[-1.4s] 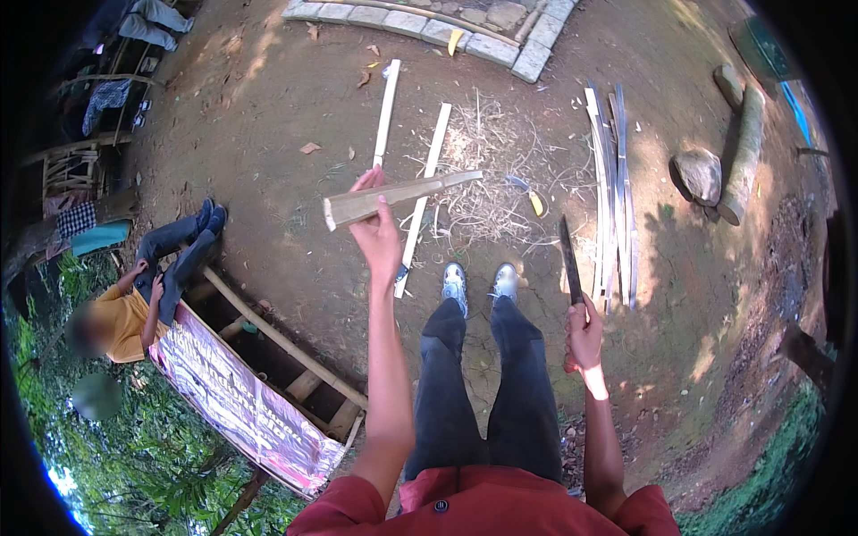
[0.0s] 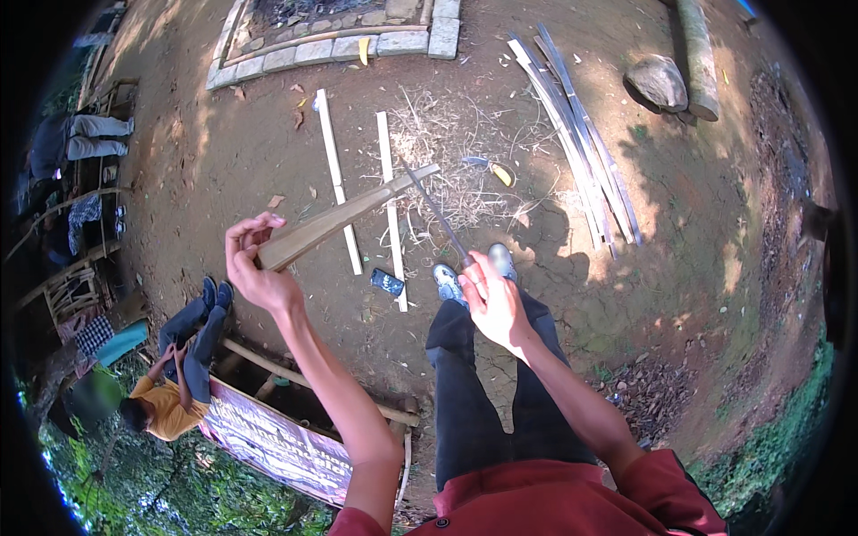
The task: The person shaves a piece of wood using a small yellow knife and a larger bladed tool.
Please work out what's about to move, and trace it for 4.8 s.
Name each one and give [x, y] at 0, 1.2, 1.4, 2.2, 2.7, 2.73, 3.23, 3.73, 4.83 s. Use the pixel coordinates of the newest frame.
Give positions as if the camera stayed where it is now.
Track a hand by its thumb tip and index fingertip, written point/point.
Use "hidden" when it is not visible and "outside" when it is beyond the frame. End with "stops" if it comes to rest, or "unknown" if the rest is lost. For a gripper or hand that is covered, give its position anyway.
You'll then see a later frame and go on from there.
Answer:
wide split bamboo strip: [354, 209] [367, 202] [367, 202] [383, 191] [384, 199] [386, 198] [389, 208] [346, 221] [344, 219]
long dark machete with a wooden handle: [445, 225] [396, 198] [371, 211] [407, 195] [378, 236] [383, 233] [421, 203] [435, 211] [385, 223]
left hand: [249, 249]/[259, 226] [229, 264]/[247, 281] [232, 262]/[247, 285] [232, 245]/[253, 265] [243, 262]/[259, 287] [243, 263]/[260, 288] [258, 274]/[280, 292] [251, 262]/[287, 265] [210, 277]/[215, 259]
right hand: [465, 283]/[470, 260] [420, 246]/[417, 218] [414, 248]/[407, 218] [434, 233]/[429, 209] [434, 259]/[427, 232] [434, 254]/[428, 230] [445, 243]/[439, 216] [465, 240]/[466, 230] [424, 259]/[441, 259]

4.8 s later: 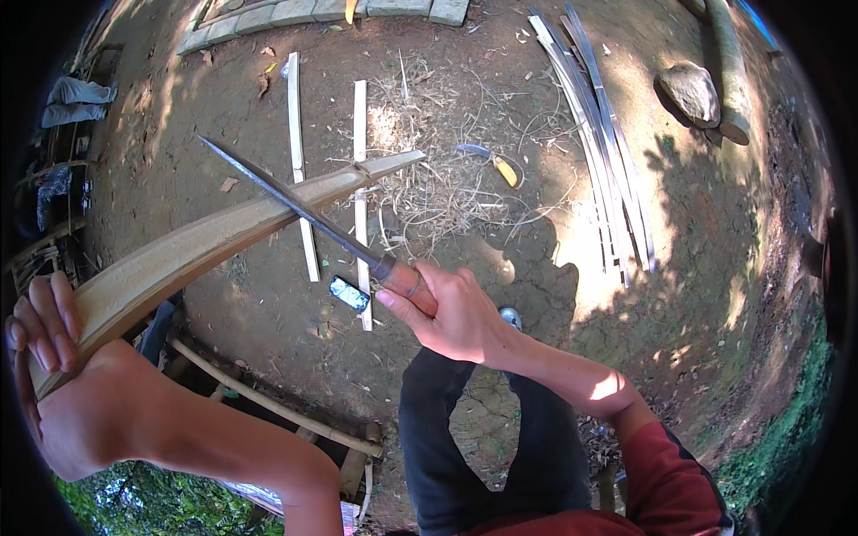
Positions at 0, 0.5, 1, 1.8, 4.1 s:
wide split bamboo strip: [248, 221] [257, 221] [265, 221] [309, 249] hidden
long dark machete with a wooden handle: [330, 229] [349, 235] [397, 232] [434, 225] [423, 230]
right hand: [394, 299]/[423, 298] [411, 290]/[427, 289] [432, 284]/[439, 289] [462, 270]/[462, 272] [442, 276]/[444, 278]

